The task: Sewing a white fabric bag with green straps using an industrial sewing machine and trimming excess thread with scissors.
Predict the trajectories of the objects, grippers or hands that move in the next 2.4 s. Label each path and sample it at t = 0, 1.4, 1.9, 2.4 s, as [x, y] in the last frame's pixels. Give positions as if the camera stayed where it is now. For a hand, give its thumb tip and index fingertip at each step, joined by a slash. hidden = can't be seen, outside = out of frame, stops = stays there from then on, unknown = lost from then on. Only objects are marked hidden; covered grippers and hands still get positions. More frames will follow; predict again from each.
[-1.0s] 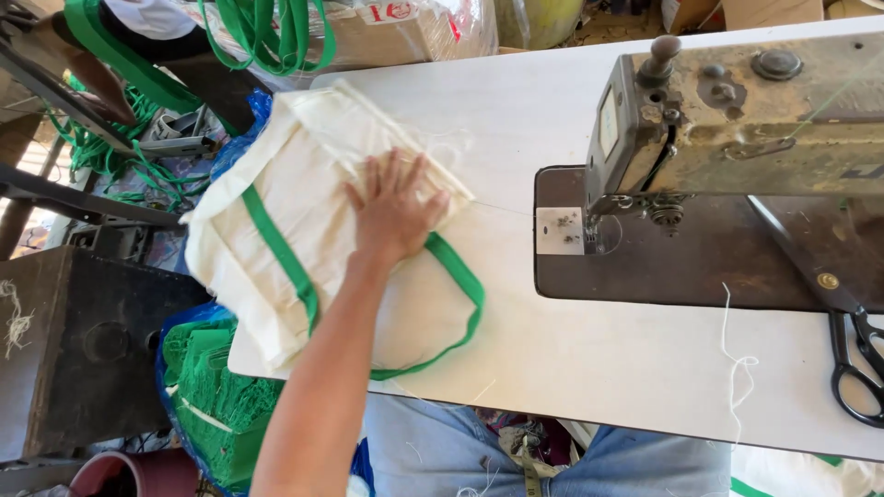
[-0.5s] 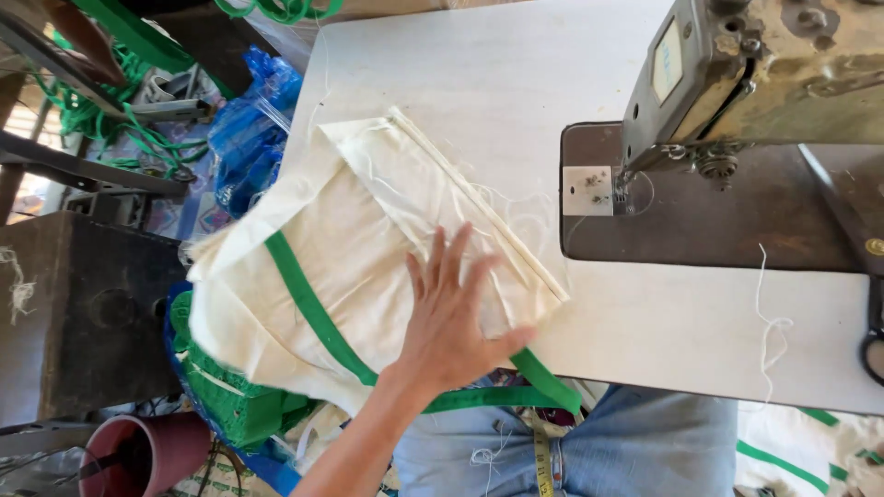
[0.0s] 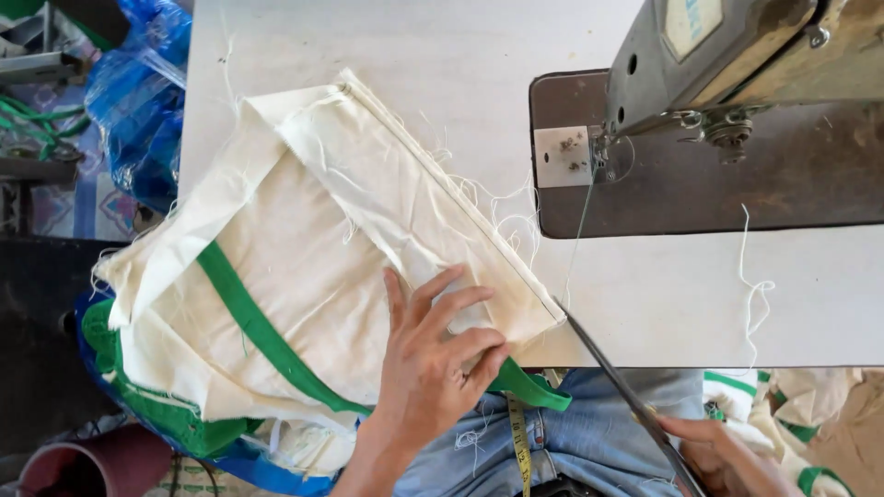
white fabric bag with green straps: [331, 269] [376, 285] [393, 287] [347, 285]
large black-handled scissors: [646, 414] [583, 354] [608, 410] [616, 444]
left hand: [510, 342]/[499, 349] [527, 410]/[504, 432] [490, 370]/[479, 336] [441, 323]/[424, 250]
right hand: outside/[650, 417] outside/[581, 396] [622, 486]/[606, 459] outside/[609, 485]

